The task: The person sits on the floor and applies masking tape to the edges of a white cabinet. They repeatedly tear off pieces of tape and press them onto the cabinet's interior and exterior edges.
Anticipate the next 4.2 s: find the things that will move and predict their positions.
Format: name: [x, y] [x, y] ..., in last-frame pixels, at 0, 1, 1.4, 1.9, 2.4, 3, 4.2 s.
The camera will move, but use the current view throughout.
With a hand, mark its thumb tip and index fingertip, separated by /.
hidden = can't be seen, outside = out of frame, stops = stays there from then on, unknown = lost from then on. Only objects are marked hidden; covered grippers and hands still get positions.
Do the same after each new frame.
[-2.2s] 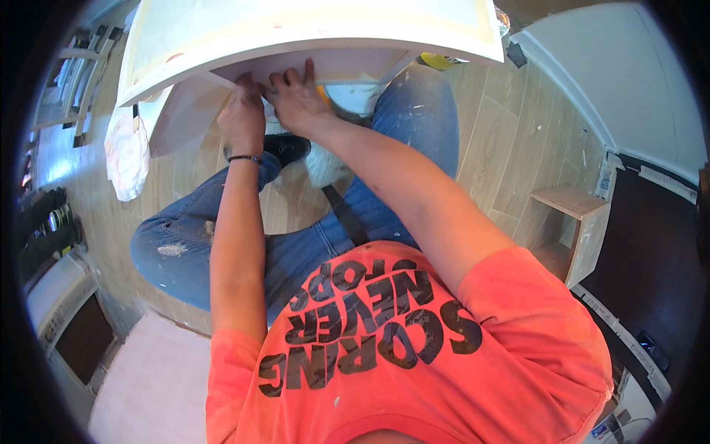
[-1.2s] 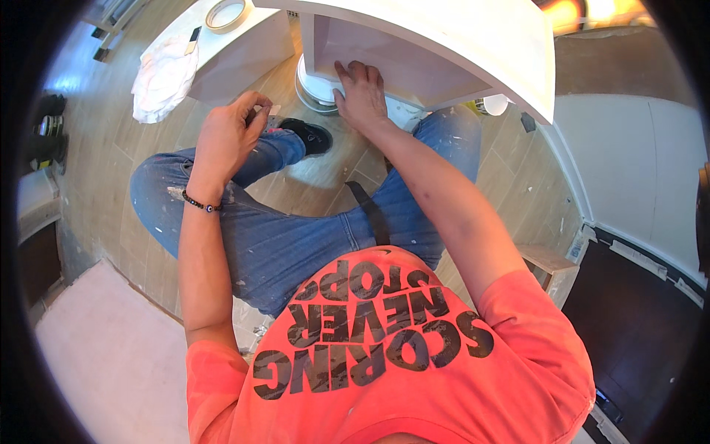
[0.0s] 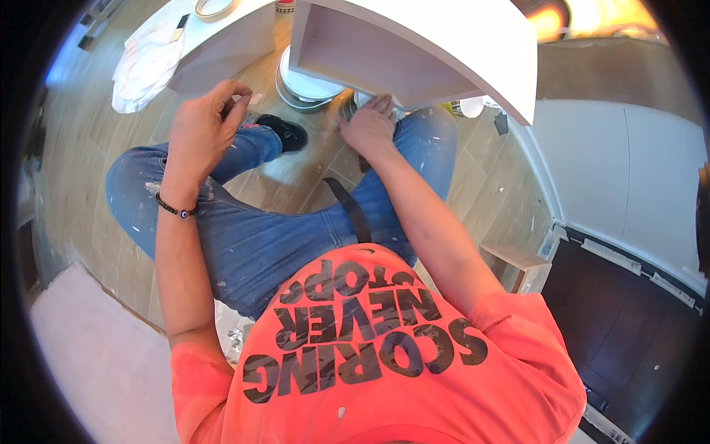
right hand: [340, 117]/[383, 94] [355, 113]/[395, 86] [345, 123]/[387, 90] [347, 124]/[389, 95] [329, 116]/[356, 78] [301, 122]/[305, 92] [293, 120]/[291, 110]

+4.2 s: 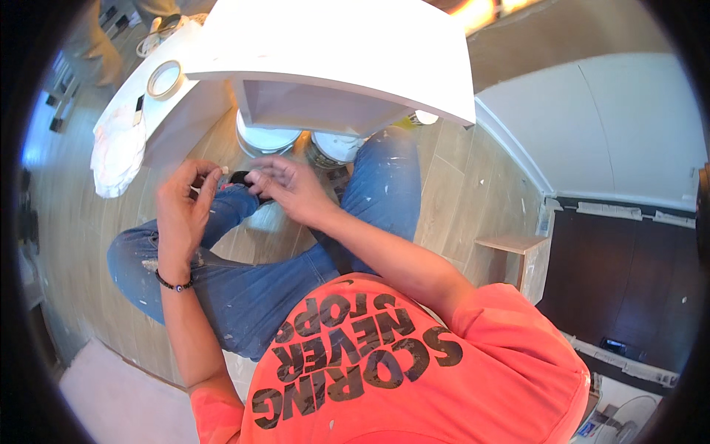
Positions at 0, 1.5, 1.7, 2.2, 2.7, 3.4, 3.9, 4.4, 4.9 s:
white cabinet drawer: [333, 69] [333, 69] [333, 69] [333, 69] [333, 69] [326, 64] [324, 48] [351, 58] [313, 78]
small scrap of masking tape: [224, 170] [251, 167] hidden hidden hidden hidden hidden hidden hidden
left hand: [216, 174]/[214, 172] [237, 179]/[242, 163] [221, 179]/[226, 169] [69, 203]/[91, 220] [80, 228]/[77, 215] [185, 3]/[202, 13] [189, 22]/[207, 20] [232, 82]/[247, 80] [213, 110]/[223, 107]
right hand: [254, 178]/[252, 168] [258, 160]/[244, 167] [250, 164]/[230, 176] [292, 159]/[271, 162] [381, 141]/[365, 138] [492, 85]/[453, 72] [506, 36]/[467, 23] outside [314, 17]/[319, 10]

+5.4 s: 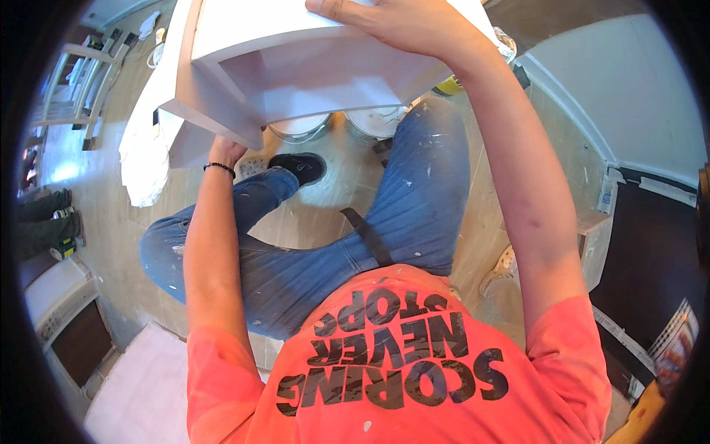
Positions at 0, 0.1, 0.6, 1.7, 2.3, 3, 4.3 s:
white cabinet drawer: [316, 55] [319, 54] [308, 67] [309, 66] [312, 75] [318, 76] [304, 85]
left hand: [244, 106]/[251, 104] [243, 104]/[252, 101] [234, 107]/[245, 101] [248, 172]/[241, 169] [292, 151]/[271, 114] [335, 143]/[325, 106] [374, 110]/[381, 102]
right hand: [323, 6]/outside [331, 15]/outside [302, 46]/outside [308, 14]/outside outside outside outside

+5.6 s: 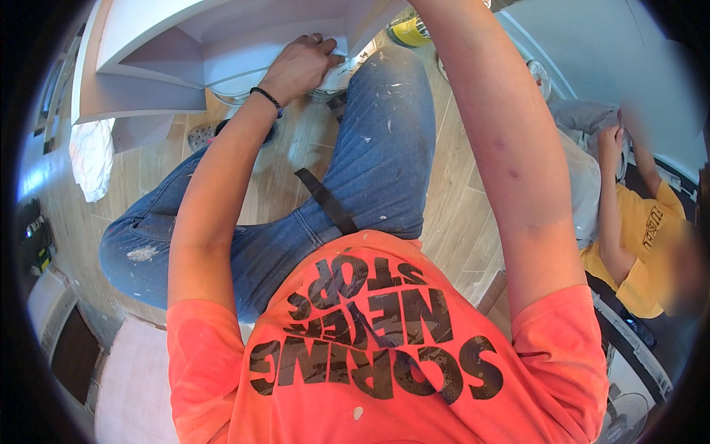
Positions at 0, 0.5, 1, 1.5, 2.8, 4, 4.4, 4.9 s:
white cabinet drawer: [238, 39] [238, 35] [189, 50] [218, 59] stops
roll of masking tape: hidden hidden [95, 92] [114, 61] [156, 186] [174, 177] [171, 164] [168, 199]
left hand: [325, 64]/[337, 56] [310, 96]/[311, 90] [200, 163]/[190, 175] [116, 82]/[111, 70] [191, 209]/[184, 197] [199, 207]/[191, 197] [177, 193]/[159, 177] [164, 191]/[165, 180]
right hand: outside outside outside [298, 146]/[303, 141] [176, 169]/[170, 146] [187, 150]/[198, 110] [184, 186]/[185, 149] [191, 212]/[184, 190]

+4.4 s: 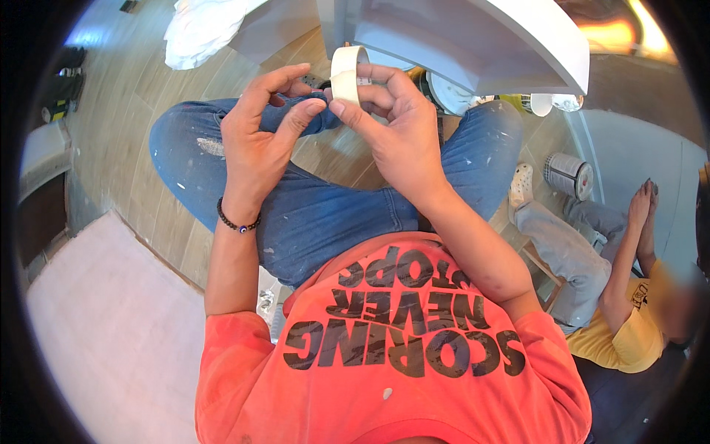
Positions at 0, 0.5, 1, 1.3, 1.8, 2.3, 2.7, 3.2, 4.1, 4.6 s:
roll of masking tape: [348, 75] [322, 101] [332, 99] [334, 95] [339, 90] [351, 82] [357, 87] [369, 97] [352, 105] [371, 86]
small black blade with taped handle: outside outside outside outside outside outside outside outside [232, 80] [336, 131]
left hand: [319, 105]/[309, 80] [304, 95]/[308, 87] [319, 107]/[321, 90] [321, 108]/[321, 96] [320, 123]/[333, 101] [332, 128]/[346, 103] [236, 3]/outside outside [219, 88]/[228, 75] [323, 129]/[325, 106]
right hand: [337, 104]/[348, 76] [323, 130]/[322, 108] [327, 125]/[331, 108] [328, 121]/[324, 101] [340, 112]/[327, 88] [364, 96]/[341, 87] [377, 83]/[348, 73] [385, 99]/[358, 79] [391, 92]/[349, 86] [390, 84]/[363, 73]

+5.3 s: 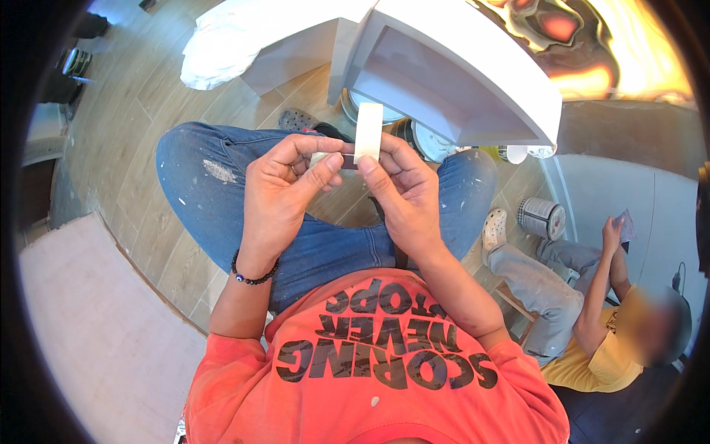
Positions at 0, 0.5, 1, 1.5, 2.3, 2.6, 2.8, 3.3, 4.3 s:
roll of masking tape: [368, 134] [362, 141] [353, 147] [343, 160] [374, 148] [344, 145] [308, 147] [309, 145] hidden
small black blade with taped handle: [336, 161] [334, 170] [333, 177] [277, 143] [304, 130] [291, 149] [280, 134] [276, 133] hidden
left hand: [335, 160]/[338, 145] [336, 171]/[332, 170] [329, 173]/[329, 182] [254, 150]/[263, 157] [313, 162]/[323, 143] [350, 182]/[324, 141] [333, 172]/[309, 134] [327, 166]/[302, 130] unknown
right hand: [364, 164]/[359, 133] [359, 175]/[352, 135] [350, 184]/[341, 145] [344, 194]/[337, 156] [382, 169]/[374, 139] [371, 164]/[354, 151] [364, 162]/[348, 151] [343, 190]/[338, 183] [352, 169]/[337, 156]

